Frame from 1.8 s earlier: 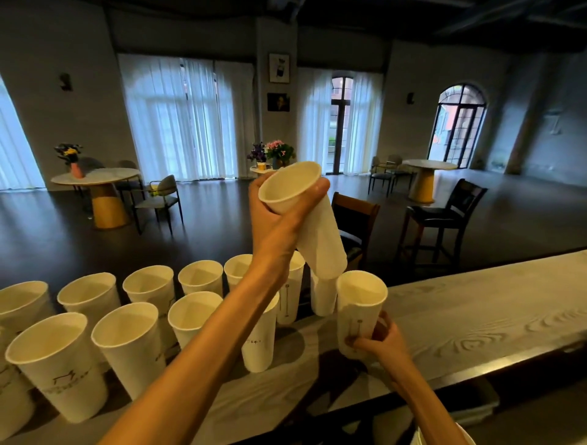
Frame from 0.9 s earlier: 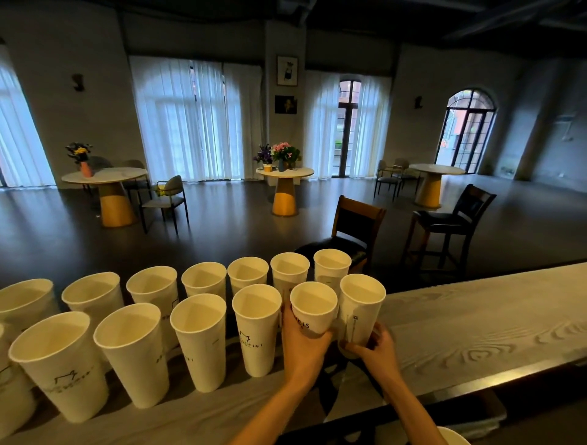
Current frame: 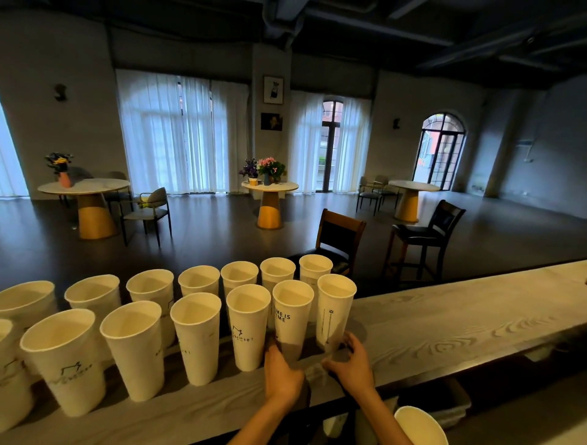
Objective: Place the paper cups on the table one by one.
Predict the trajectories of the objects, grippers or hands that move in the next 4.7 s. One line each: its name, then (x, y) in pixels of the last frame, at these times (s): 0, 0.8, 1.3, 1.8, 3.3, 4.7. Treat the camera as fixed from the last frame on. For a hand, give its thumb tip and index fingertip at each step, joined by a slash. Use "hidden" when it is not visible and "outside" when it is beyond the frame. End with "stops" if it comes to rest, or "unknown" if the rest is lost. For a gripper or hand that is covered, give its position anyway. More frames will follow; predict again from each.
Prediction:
stack of white paper cups: (421, 428) (421, 428) outside outside hidden hidden
left hand: (312, 364)/(286, 341) outside/(400, 394) outside/(411, 406) (372, 439)/(353, 393) unknown
right hand: (323, 365)/(346, 334) (416, 434)/(436, 407) outside outside unknown

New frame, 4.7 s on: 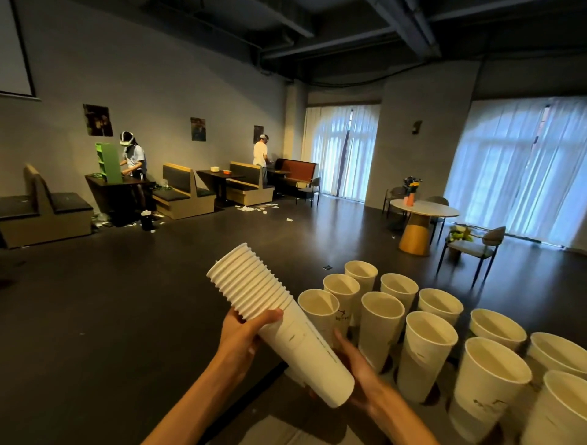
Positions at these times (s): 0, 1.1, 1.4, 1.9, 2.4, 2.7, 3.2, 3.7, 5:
stack of white paper cups: (278, 323) (266, 293) (278, 297) (319, 320) (409, 366) (397, 313) (360, 293) (429, 309) (446, 305)
white paper cup: hidden (364, 361) (367, 358) (380, 379) stops
white paper cup with green lettering: hidden hidden hidden hidden hidden (441, 423) (424, 406) (440, 406) (440, 406)
left hand: (282, 318)/(264, 292) (264, 288)/(248, 280) (272, 287)/(262, 281) (319, 316)/(303, 290) (439, 370)/(399, 318) (443, 359)/(395, 305) (382, 296)/(347, 263) (459, 312)/(416, 273) (482, 300)/(436, 266)
right hand: (331, 330)/(318, 344) (346, 386)/(365, 347) (346, 386)/(365, 350) (371, 407)/(376, 399) outside/(413, 408) (414, 435)/(427, 379) (395, 420)/(417, 376) (467, 433)/(459, 425) outside/(486, 420)

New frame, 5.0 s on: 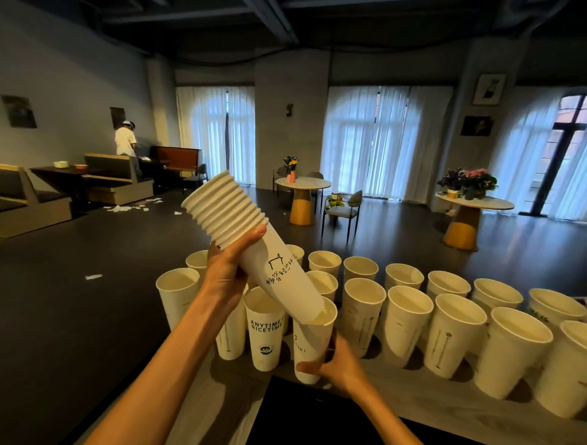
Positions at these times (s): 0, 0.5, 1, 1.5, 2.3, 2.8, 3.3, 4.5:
stack of white paper cups: (255, 248) (360, 295) (391, 328) (340, 247) (435, 313) (388, 267) (329, 254) (480, 355)
white paper cup: hidden hidden hidden hidden hidden (436, 353) (410, 357) (419, 395)
left hand: (268, 236)/(253, 222) (376, 288)/(363, 264) (437, 331)/(392, 290) (371, 240)/(332, 220) (470, 299)/(433, 265) (418, 269)/(383, 254) (321, 228)/(312, 232) (512, 351)/(482, 318)
right hand: (296, 362)/(318, 328) (389, 341)/(372, 350) (398, 402)/(385, 356) (356, 380)/(364, 339) (454, 344)/(426, 332) (419, 372)/(438, 333) (388, 370)/(412, 338) (510, 426)/(490, 383)

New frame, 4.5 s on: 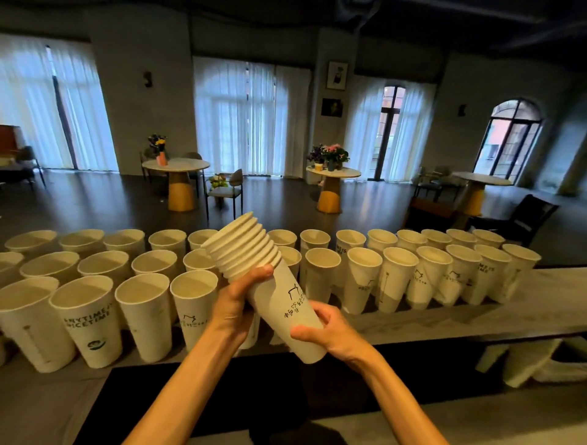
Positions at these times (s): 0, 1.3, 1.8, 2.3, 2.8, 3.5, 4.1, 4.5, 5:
stack of white paper cups: (268, 284) (303, 266) (317, 276) (248, 249) (273, 258) (387, 276) (402, 246) (361, 246) (400, 263)
white paper cup: hidden hidden hidden (364, 303) (349, 305) (353, 310) stops
white paper cup: hidden hidden hidden hidden hidden hidden (438, 300) (388, 308) (387, 313)
left hand: (272, 273)/(271, 256) (296, 242)/(297, 229) (329, 257)/(315, 245) (241, 233)/(232, 217) (259, 237)/(265, 224) (396, 252)/(391, 242) (419, 232)/(377, 219) (375, 223)/(327, 210) (400, 236)/(374, 223)
right hand: (287, 328)/(285, 303) (335, 280)/(323, 294) (351, 298)/(325, 297) (356, 326)/(365, 289) (341, 330)/(350, 297) (413, 292)/(382, 293) (437, 321)/(421, 285) (381, 330)/(375, 296) (385, 329)/(384, 297)

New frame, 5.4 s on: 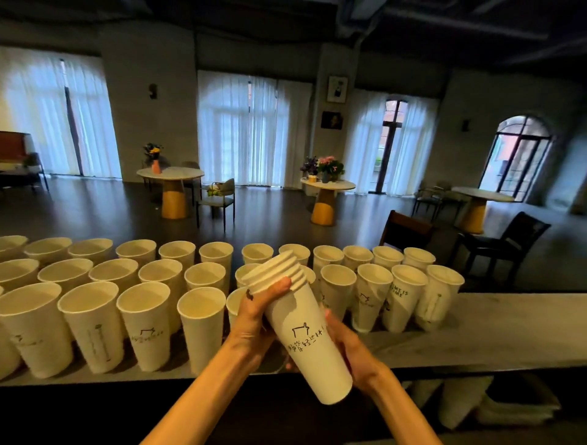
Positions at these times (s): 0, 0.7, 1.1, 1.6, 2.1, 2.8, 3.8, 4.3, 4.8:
stack of white paper cups: (299, 326) (197, 265) (234, 283) (367, 345) (304, 254) (358, 308) (343, 270) (415, 295) (488, 321)
white paper cup: hidden hidden hidden hidden (359, 323) (349, 331) stops
left hand: (292, 289)/(293, 270) (175, 240)/(177, 225) (214, 249)/(209, 234) (373, 303)/(360, 285) (302, 226)/(268, 212) (360, 275)/(331, 251) (332, 245)/(306, 234) (424, 268)/(367, 250) (510, 289)/(470, 269)
right hand: (313, 314)/(291, 325) (286, 351)/(310, 317) (286, 354)/(311, 317) (374, 337)/(350, 347) (344, 344)/(364, 307) (383, 332)/(385, 320) (392, 352)/(390, 318) (399, 347)/(400, 316) (507, 332)/(460, 331)

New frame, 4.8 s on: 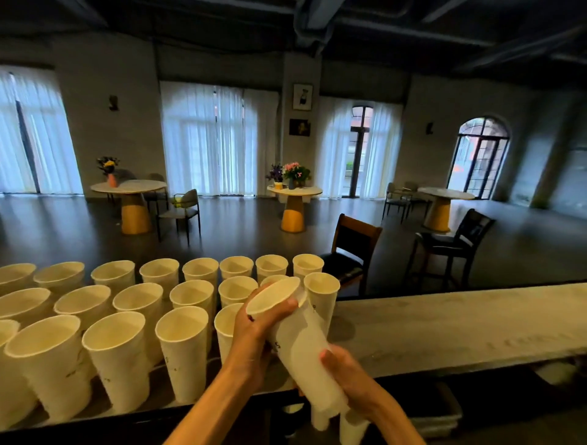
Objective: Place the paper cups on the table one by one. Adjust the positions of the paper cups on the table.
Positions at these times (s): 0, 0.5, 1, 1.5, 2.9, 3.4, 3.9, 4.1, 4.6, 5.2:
white paper cup with green lettering: (228, 330) (228, 330) (228, 330) (228, 330) (228, 330) (228, 330) (228, 330) (228, 330) (240, 347) (237, 348)
white paper cup: hidden (357, 319) (343, 332) (337, 330) (334, 337) stops
white paper cup: hidden (306, 295) (309, 335) (302, 331) (288, 341) stops
left hand: (294, 305)/(287, 281) (332, 290)/(285, 255) (331, 336)/(294, 305) (321, 346)/(283, 314) (302, 382)/(279, 355) (298, 389)/(277, 363) (279, 411)/(267, 376) (232, 424)/(221, 405) (202, 394)/(177, 375) (201, 397)/(182, 377)
right hand: (310, 354)/(300, 351) (339, 341)/(354, 316) (326, 356)/(344, 322) (324, 371)/(334, 333) (321, 383)/(334, 346) (321, 388)/(335, 352) (328, 400)/(355, 380) (269, 420)/(283, 411) (215, 395)/(254, 377) (218, 393)/(251, 379)

